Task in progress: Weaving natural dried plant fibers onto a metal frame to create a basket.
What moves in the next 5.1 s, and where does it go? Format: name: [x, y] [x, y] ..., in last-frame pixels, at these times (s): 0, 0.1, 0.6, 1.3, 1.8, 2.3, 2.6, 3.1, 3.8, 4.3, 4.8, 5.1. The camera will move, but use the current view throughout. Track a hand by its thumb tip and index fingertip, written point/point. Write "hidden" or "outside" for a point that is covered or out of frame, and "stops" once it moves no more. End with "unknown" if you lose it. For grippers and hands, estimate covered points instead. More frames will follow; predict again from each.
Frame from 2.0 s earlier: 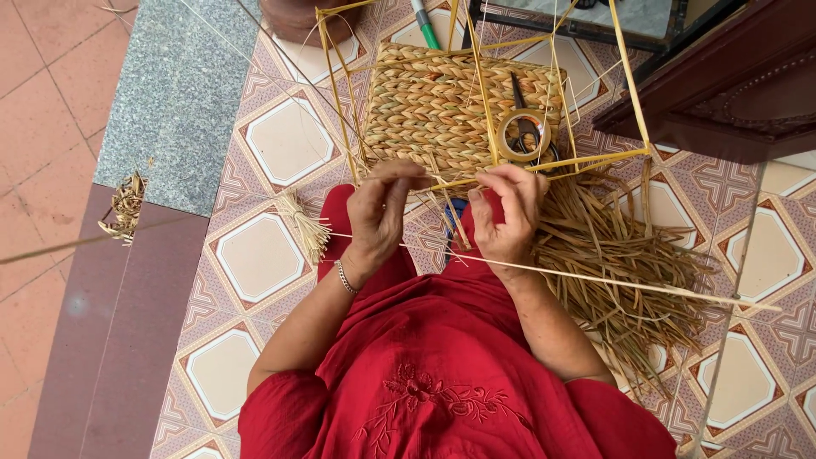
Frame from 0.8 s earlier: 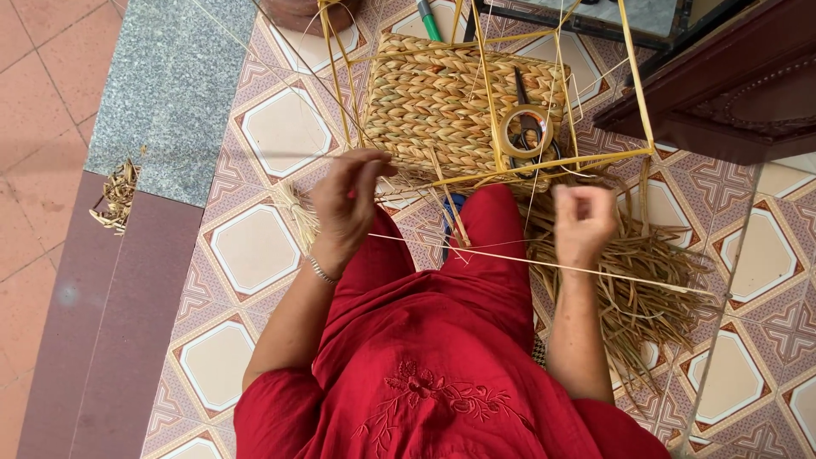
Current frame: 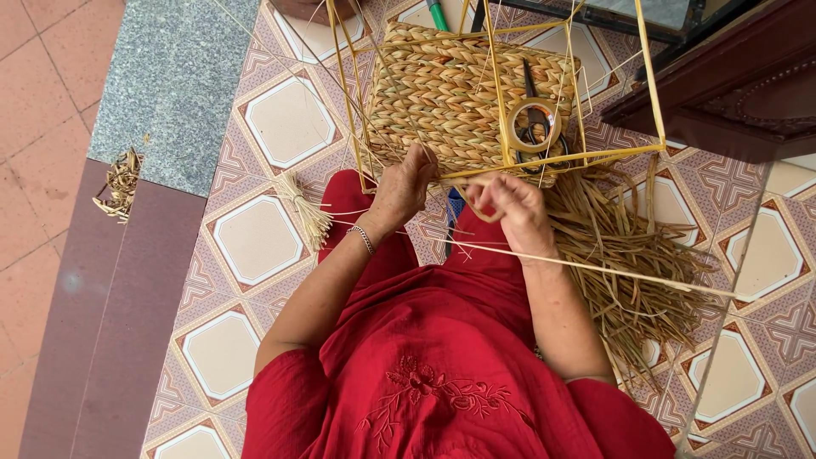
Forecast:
flat dried plant fiber strip: [479, 204] [491, 168] [502, 133] [479, 111] [467, 193] [471, 109] [437, 124] [427, 65] [452, 127] [451, 128] [450, 200] [516, 161]
thin pale reed stick: [389, 77] [395, 83] [387, 103] [388, 84] hidden hidden hidden hidden hidden hidden hidden hidden
left hand: [436, 167]/[429, 162] [439, 173]/[429, 164] [436, 174]/[443, 169] [435, 175]/[440, 167] [437, 172]/[440, 166] [437, 172]/[440, 167] [436, 173]/[441, 167] [436, 176]/[440, 169] [438, 176]/[438, 169] [426, 184]/[435, 158] [438, 187]/[441, 158] [442, 181]/[436, 164]
right hand: [493, 185]/[481, 201] [502, 166]/[480, 180] [533, 138]/[495, 93] [487, 163]/[490, 153] [470, 190]/[471, 173] [499, 154]/[511, 122] [481, 120]/[466, 114] [444, 196]/[442, 184] [449, 191]/[452, 191] [454, 189]/[458, 189] [460, 202]/[458, 218] [536, 160]/[514, 180]

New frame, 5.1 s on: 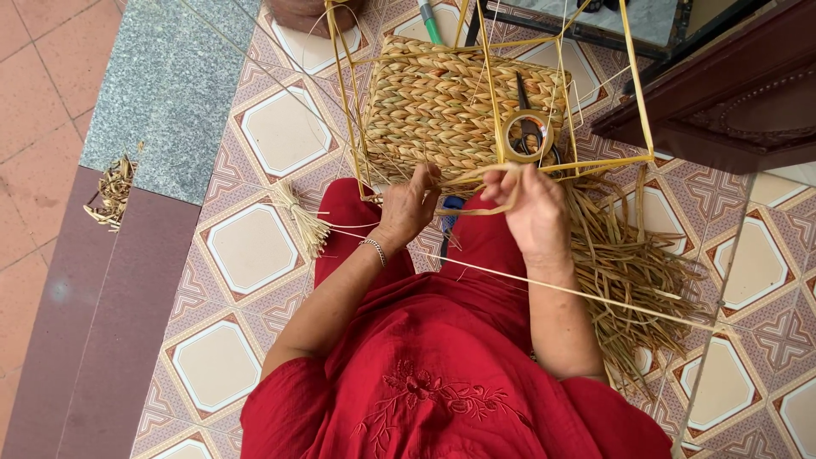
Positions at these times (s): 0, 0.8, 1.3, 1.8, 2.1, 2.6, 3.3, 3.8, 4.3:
flat dried plant fiber strip: [510, 171] [474, 84] [447, 117] [454, 208] [480, 141] [454, 127] [497, 178] [466, 118] [466, 174]
left hand: [437, 190]/[432, 173] [440, 193]/[441, 183] [437, 197]/[439, 185] [433, 193]/[428, 177] [441, 191]/[428, 179] [441, 193]/[441, 187] [443, 191]/[434, 177] [444, 190]/[441, 188] [417, 217]/[415, 187]
right hand: [529, 171]/[508, 190] [470, 118]/[467, 143] [450, 190]/[449, 168] [457, 215]/[462, 221] [484, 145]/[459, 143] [485, 139]/[472, 162] [498, 148]/[477, 153] [477, 122]/[466, 145] [457, 202]/[456, 200]

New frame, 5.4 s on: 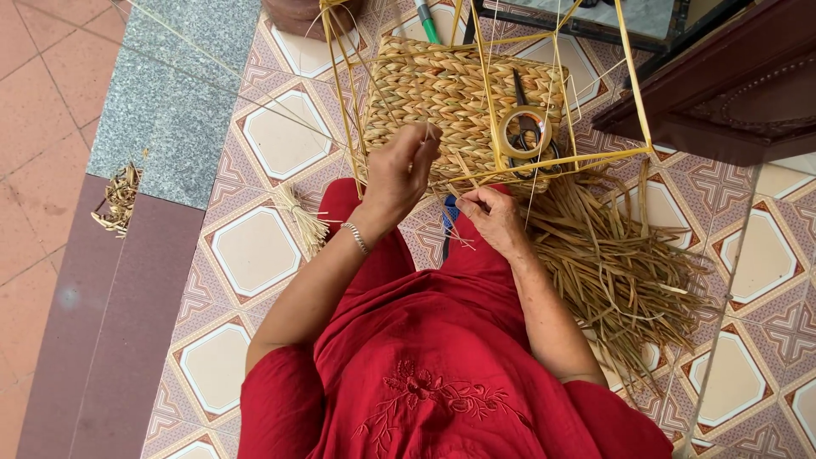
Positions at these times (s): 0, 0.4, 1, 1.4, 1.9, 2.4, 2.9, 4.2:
flat dried plant fiber strip: [468, 176] [463, 177] [479, 194] [517, 125] [457, 84] [452, 128] [442, 162] [540, 141]
long pale reed stick: [389, 102] [434, 89] [424, 98] [388, 109] [403, 89] [404, 84] [402, 88] [448, 88]
left hand: [436, 142]/[437, 135] [444, 168]/[441, 161] [446, 172]/[444, 168] [447, 180]/[440, 170] [446, 182]/[448, 175] [447, 185]/[445, 180] [445, 181]/[447, 167] [453, 187]/[449, 177]
right hand: [458, 204]/[462, 202] [456, 205]/[451, 203] [490, 197]/[483, 209] [532, 123]/[505, 134] [492, 136]/[467, 166] [454, 202]/[453, 195] [446, 203]/[448, 197] [472, 134]/[491, 133]

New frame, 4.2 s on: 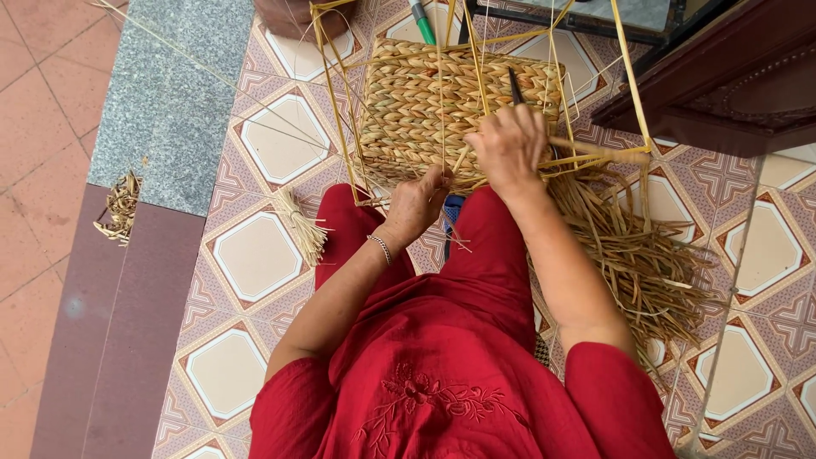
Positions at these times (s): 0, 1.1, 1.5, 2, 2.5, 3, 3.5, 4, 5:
flat dried plant fiber strip: [535, 138] [470, 205] [494, 131] [513, 116] [450, 168] [464, 193] [471, 190] [474, 203] [474, 203]
long pale reed stick: [441, 87] [428, 93] [449, 91] [465, 94] [428, 101] stops
thin curved pale reed stick: hidden hidden hidden hidden hidden hidden [277, 246] [314, 268] [538, 181]
left hand: [449, 186]/[445, 176] [444, 188]/[445, 164] [450, 188]/[450, 170] [446, 188]/[454, 181] [427, 199]/[430, 167] [252, 220]/[253, 212] [264, 264]/[258, 271] [304, 320]/[293, 330] [415, 241]/[417, 225]
right hand: [467, 132]/[486, 131] [474, 213]/[483, 218] [481, 128]/[491, 134] [477, 184]/[481, 185] [454, 196]/[460, 195] [454, 196]/[457, 198] [460, 194]/[462, 198] [450, 213]/[454, 201] [561, 165]/[555, 155]

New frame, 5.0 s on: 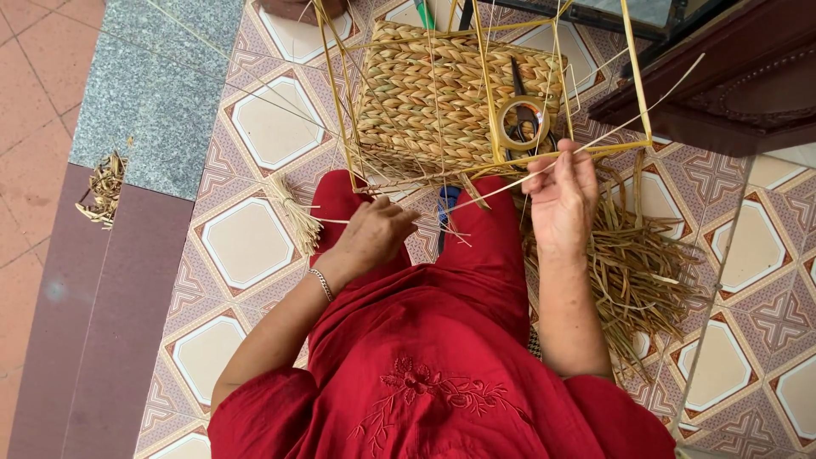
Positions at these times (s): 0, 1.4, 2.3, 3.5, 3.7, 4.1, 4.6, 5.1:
flat dried plant fiber strip: [474, 194] [474, 194] [467, 196] [467, 203] [466, 205] [474, 199] [492, 191] [504, 172]
thin curved pale reed stick: [542, 170] [475, 174] [450, 97] [437, 97] [445, 99] [458, 96] hidden hidden
left hand: [414, 228]/[416, 212] [480, 180]/[488, 167] [461, 164]/[456, 160] [451, 135]/[448, 136] [455, 140]/[451, 142] [458, 166]/[458, 164] [459, 166]/[457, 165] [457, 176]/[454, 163]
right hand: [566, 154]/[560, 144] [547, 154]/[531, 154] [468, 207]/[472, 196] [466, 215]/[469, 205] [464, 216]/[467, 205] [479, 206]/[477, 204] [496, 194]/[495, 195] [516, 169]/[524, 166]

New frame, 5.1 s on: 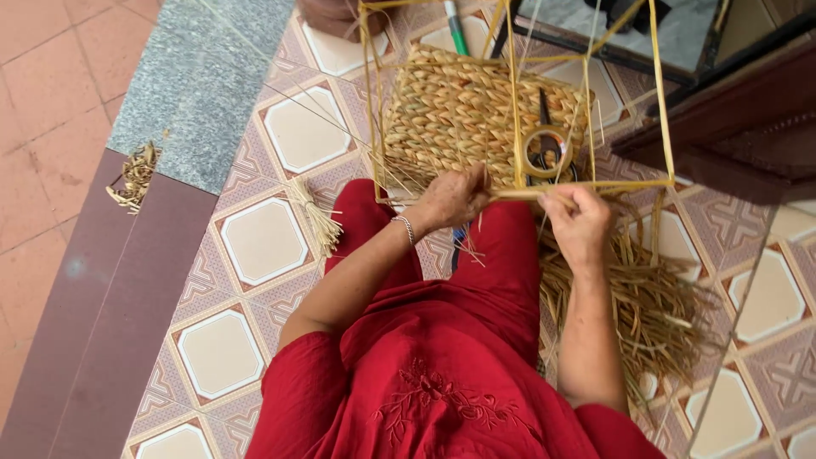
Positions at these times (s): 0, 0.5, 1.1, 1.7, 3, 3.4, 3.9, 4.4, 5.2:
yellow metal basket frame: [515, 92] [512, 98] [518, 105] stops
flat dried plant fiber strip: [529, 195] [496, 155] [539, 125] [533, 126] [492, 215] [498, 221] [498, 225] [496, 227] [506, 225]
left hand: [482, 195]/[481, 182] [488, 194]/[485, 186] [490, 192]/[492, 190] [494, 189]/[496, 187] [490, 190]/[487, 182] [492, 191]/[498, 172] [479, 222]/[477, 174] [411, 252]/[432, 217] [428, 232]/[458, 202]
right hand: [542, 193]/[550, 190] [495, 149]/[506, 148] [504, 217]/[509, 220] [488, 222]/[497, 197] [487, 224]/[491, 229] [502, 229]/[500, 241] [500, 233]/[500, 238] [497, 233]/[497, 237] [510, 230]/[507, 235]

